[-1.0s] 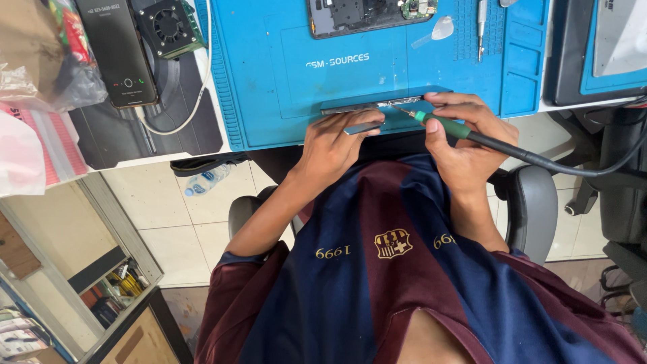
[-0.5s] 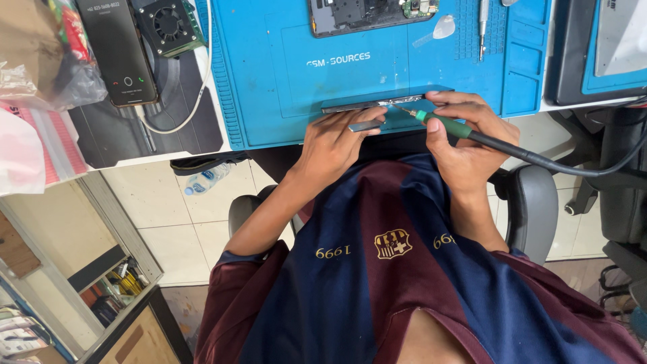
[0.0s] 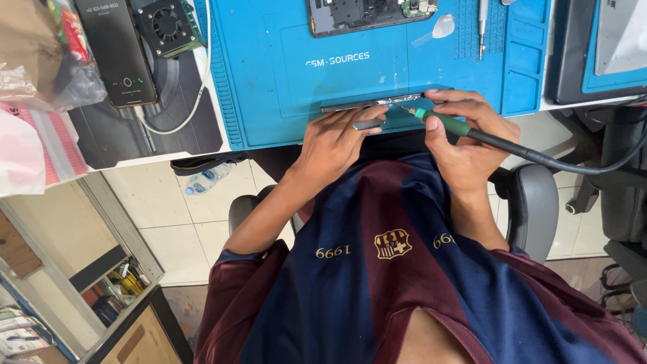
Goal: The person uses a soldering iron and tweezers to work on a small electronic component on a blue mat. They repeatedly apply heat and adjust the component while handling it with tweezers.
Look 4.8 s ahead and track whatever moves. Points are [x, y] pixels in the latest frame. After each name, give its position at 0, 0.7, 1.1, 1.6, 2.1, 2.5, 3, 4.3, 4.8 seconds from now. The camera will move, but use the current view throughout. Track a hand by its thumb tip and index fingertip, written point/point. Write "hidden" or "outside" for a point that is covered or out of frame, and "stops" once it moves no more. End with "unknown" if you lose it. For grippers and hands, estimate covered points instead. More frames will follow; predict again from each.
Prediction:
metal tweezers: [368, 124] [374, 124] [370, 126] [347, 137] [360, 130] stops
left hand: [374, 125]/[383, 104] [376, 125]/[384, 106] [377, 127]/[385, 107] [367, 125]/[374, 110] [359, 127]/[373, 107] [356, 126]/[371, 106] [358, 124]/[370, 105] [368, 125]/[370, 107] [368, 123]/[371, 106]

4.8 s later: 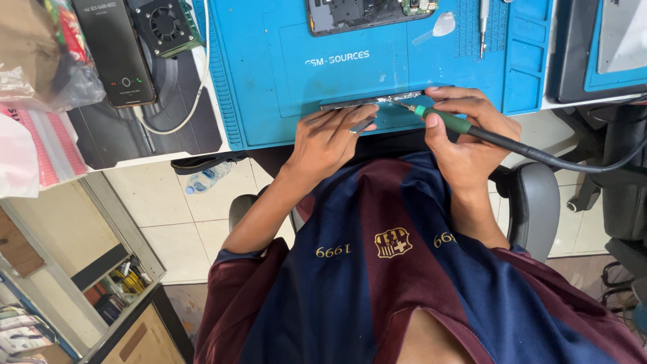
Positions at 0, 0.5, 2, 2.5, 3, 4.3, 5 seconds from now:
metal tweezers: [362, 124] [361, 125] [352, 114] [350, 115] [349, 115] [346, 117] [343, 118]
left hand: [368, 122]/[371, 104] [367, 124]/[370, 114] [377, 105]/[370, 95] stops

